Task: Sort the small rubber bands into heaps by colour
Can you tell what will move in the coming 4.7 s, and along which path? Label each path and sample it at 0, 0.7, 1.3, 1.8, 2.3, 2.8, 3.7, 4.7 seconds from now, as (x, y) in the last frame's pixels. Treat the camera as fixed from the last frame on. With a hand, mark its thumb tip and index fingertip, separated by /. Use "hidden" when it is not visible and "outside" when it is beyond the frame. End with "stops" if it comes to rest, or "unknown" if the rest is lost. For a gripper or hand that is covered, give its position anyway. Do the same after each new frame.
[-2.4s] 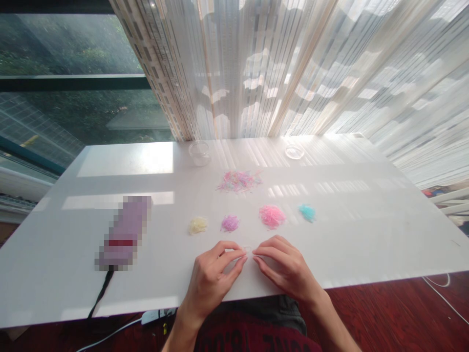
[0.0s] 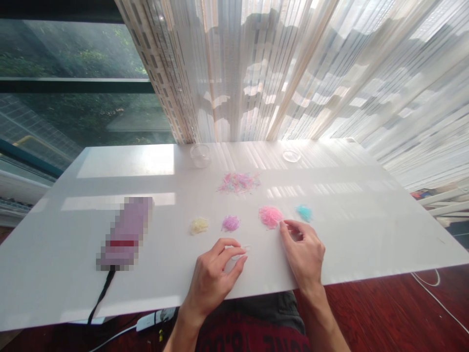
pink rubber band: hidden (282, 218) (255, 240) (251, 247) (247, 251) stops
right hand: (284, 222)/(283, 224) (290, 226)/(280, 216) (262, 243)/(256, 237) (258, 247)/(250, 249) (253, 251)/(246, 254) (250, 257)/(247, 250) (254, 253)/(249, 256) (252, 253)/(247, 255)

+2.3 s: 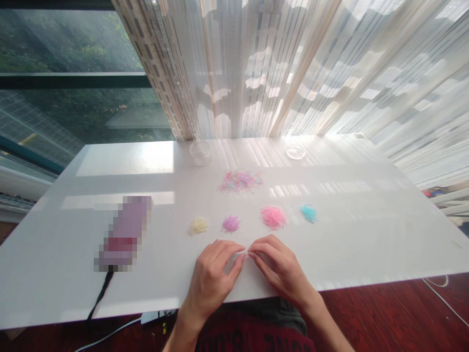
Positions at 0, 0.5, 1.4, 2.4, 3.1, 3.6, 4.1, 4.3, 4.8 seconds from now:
left hand: (242, 253)/(245, 251) (240, 254)/(243, 254) (243, 258)/(248, 254) (241, 257)/(245, 256) (242, 257)/(247, 255) (242, 257)/(245, 260) stops

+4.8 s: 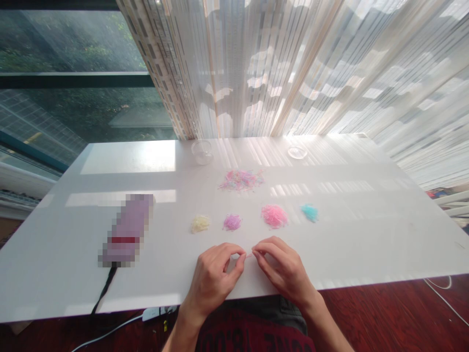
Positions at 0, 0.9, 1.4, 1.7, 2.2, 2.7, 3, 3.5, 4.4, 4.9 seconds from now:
yellow rubber band: hidden hidden (192, 227) (203, 235) (240, 253) (244, 253) stops
left hand: (242, 255)/(244, 258) (186, 229)/(186, 229) (186, 231)/(187, 229) (201, 240)/(202, 236) (234, 254)/(237, 256) (243, 254)/(247, 256) stops
right hand: (258, 252)/(253, 254) (257, 253)/(250, 254) (257, 252)/(251, 256) (255, 255)/(247, 254) (249, 256)/(246, 258) (254, 254)/(248, 255) (257, 251)/(251, 254) (254, 256)/(250, 253) stops

